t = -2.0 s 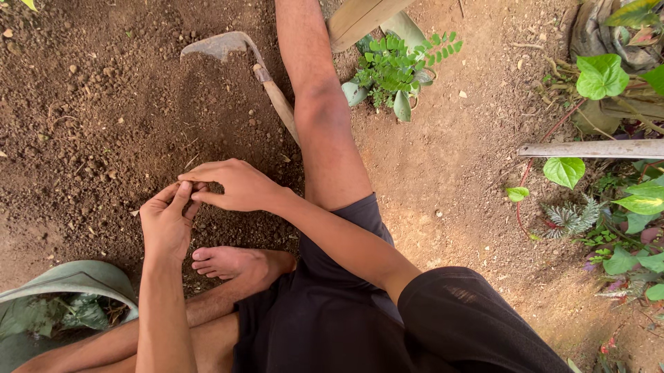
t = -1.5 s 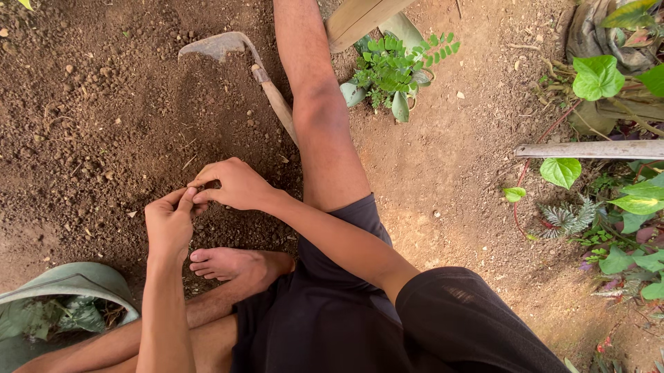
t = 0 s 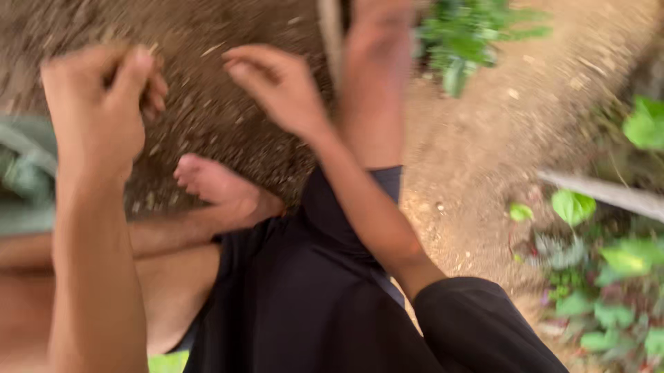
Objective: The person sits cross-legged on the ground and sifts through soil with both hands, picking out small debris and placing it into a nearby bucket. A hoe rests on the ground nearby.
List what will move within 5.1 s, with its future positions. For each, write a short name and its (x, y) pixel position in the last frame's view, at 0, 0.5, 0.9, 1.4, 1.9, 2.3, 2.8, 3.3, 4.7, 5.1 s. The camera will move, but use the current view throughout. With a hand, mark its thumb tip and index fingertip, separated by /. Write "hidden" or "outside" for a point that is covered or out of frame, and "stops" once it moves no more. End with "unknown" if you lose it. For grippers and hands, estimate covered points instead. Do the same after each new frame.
right hand: (239, 71)/(231, 54) (264, 69)/(254, 64) (240, 60)/(226, 56) (237, 95)/(227, 85) (176, 125)/(149, 88) (194, 144)/(172, 129) (179, 129)/(172, 128) (225, 96)/(224, 90) (285, 85)/(291, 61) (288, 90)/(287, 85)

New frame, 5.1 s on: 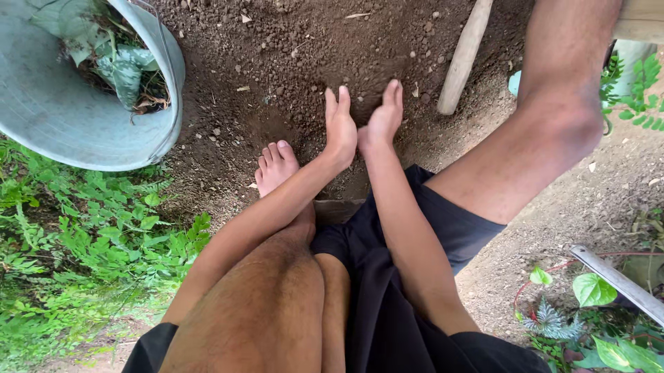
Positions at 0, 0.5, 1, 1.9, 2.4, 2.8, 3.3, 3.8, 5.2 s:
small bits of plant debris: hidden hidden hidden hidden (318, 65) (322, 75) (318, 73) (357, 37) (274, 79)
left hand: (340, 86)/(330, 79) (347, 85)/(348, 71) (321, 63)/(341, 66) (333, 48)/(328, 37) (313, 63)/(322, 62) (319, 70)/(322, 68) (320, 73)/(316, 57) (361, 35)/(360, 24) (269, 78)/(277, 75)
right hand: (397, 82)/(394, 74) (403, 71)/(399, 49) (404, 65)/(393, 66) (395, 32)/(399, 21) (387, 51)/(374, 65) (374, 63)/(359, 60) (411, 27)/(415, 8) (402, 44)/(405, 38) (398, 32)/(392, 37)

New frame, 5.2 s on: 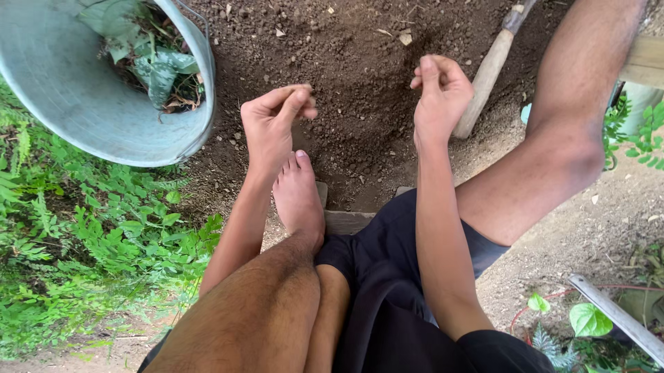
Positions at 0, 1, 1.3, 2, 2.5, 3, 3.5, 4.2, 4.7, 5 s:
small bits of plant debris: (307, 93) (209, 118) (277, 125) (306, 100) (292, 101) (306, 106) (310, 122) (341, 120) (368, 128) (386, 152)
left hand: (303, 91)/(309, 90) (202, 116)/(218, 116) (276, 132)/(286, 125) (315, 105)/(308, 87) (292, 103)/(293, 92) (308, 107)/(305, 98) (307, 123)/(313, 119) (337, 119)/(344, 123) (362, 130)/(372, 126) (380, 152)/(384, 148)
right hand: (426, 59)/(419, 63) (211, 131)/(204, 91) (280, 131)/(276, 96) (365, 123)/(366, 116) (332, 110)/(334, 103) (323, 115)/(323, 106) (308, 134)/(308, 113) (349, 124)/(346, 114) (368, 132)/(375, 128) (371, 159)/(394, 150)

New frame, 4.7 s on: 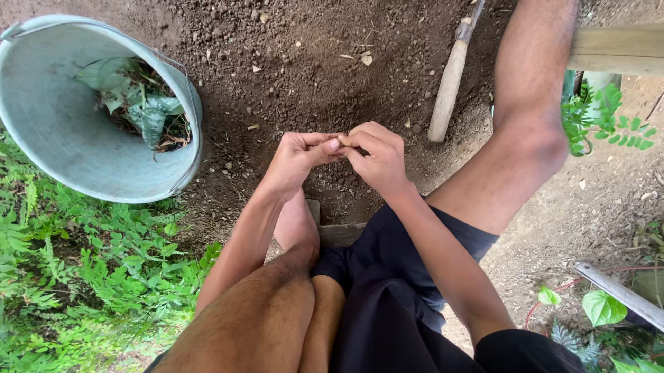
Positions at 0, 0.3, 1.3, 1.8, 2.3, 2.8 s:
small bits of plant debris: (340, 142) (359, 162) (342, 142) (171, 134) hidden hidden
small tan dry leaf piece: (366, 59) (366, 59) (366, 59) (366, 59) (368, 58) (374, 70)
left hand: (336, 144)/(345, 140) (355, 162)/(358, 158) (337, 146)/(337, 134) (167, 125)/(186, 149) (160, 119)/(133, 108) (346, 62)/(348, 45)
right hand: (341, 146)/(346, 141) (346, 169)/(364, 158) (348, 146)/(349, 141) (265, 136)/(262, 125) (367, 65)/(372, 51) (375, 76)/(377, 70)

